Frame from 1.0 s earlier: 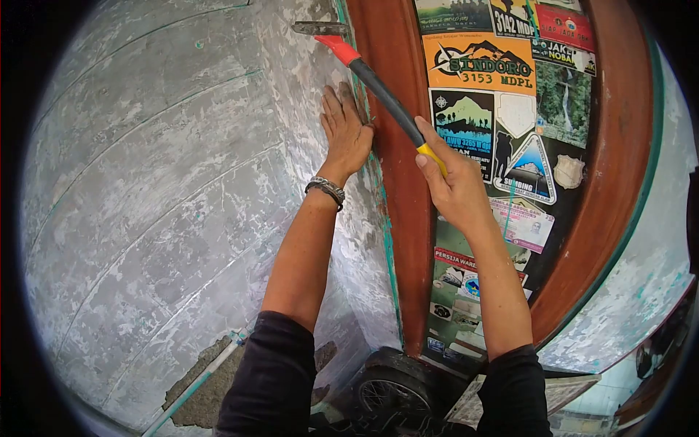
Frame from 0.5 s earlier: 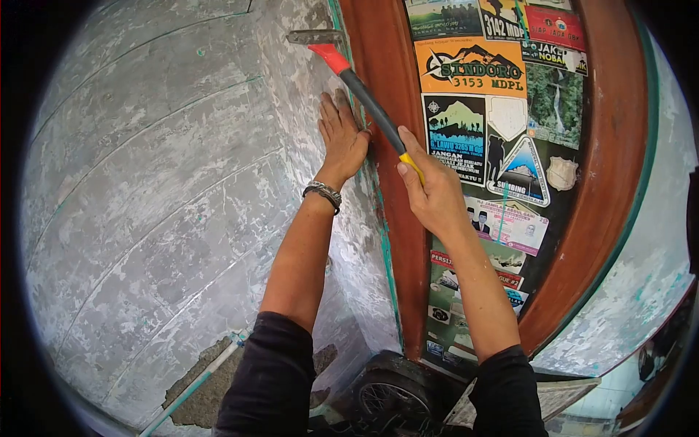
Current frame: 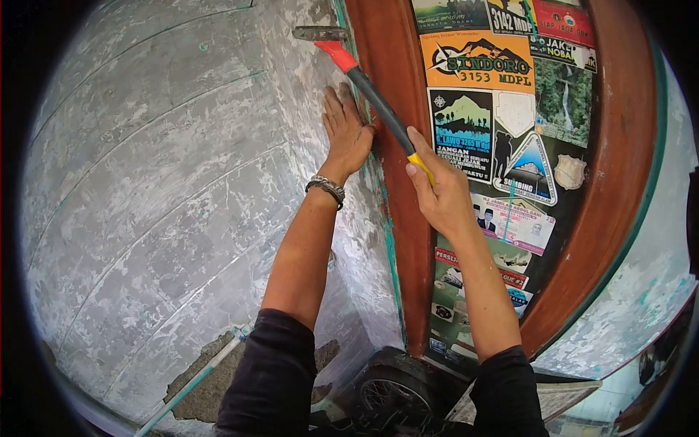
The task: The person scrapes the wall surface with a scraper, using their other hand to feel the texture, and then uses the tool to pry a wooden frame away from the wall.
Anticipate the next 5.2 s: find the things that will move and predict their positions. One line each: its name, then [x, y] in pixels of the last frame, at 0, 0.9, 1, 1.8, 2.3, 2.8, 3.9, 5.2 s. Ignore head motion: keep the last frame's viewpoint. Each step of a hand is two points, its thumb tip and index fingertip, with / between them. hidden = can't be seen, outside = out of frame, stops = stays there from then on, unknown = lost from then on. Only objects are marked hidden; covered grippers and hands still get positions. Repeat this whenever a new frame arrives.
long scraper with red, black and yellow handle: [371, 95] [371, 86] [371, 88] [354, 25] outside outside [519, 309] [600, 302]
right hand: [413, 166]/[414, 130] [415, 157]/[417, 120] [412, 156]/[414, 120] [398, 83]/[397, 53] [389, 48]/[390, 22] [374, 14]/outside [458, 368]/[479, 348] [553, 329]/[548, 327]

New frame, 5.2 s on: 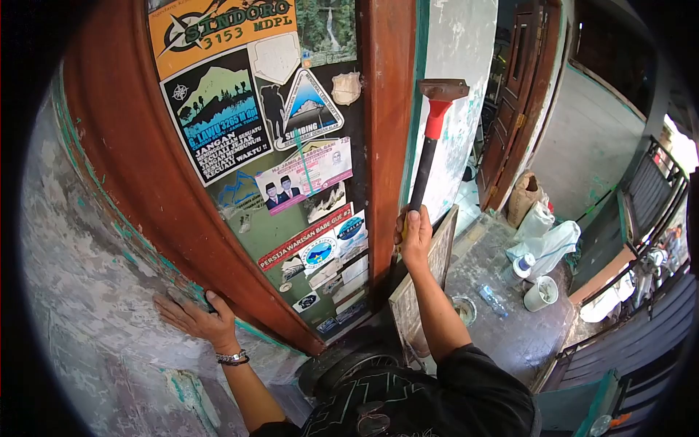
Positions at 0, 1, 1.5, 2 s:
long scraper with red, black and yellow handle: [426, 162] [422, 155] [436, 110] [426, 255]
right hand: [413, 209]/[403, 214] [408, 191]/[401, 198] [427, 153]/[419, 165] [426, 287]/[427, 295]

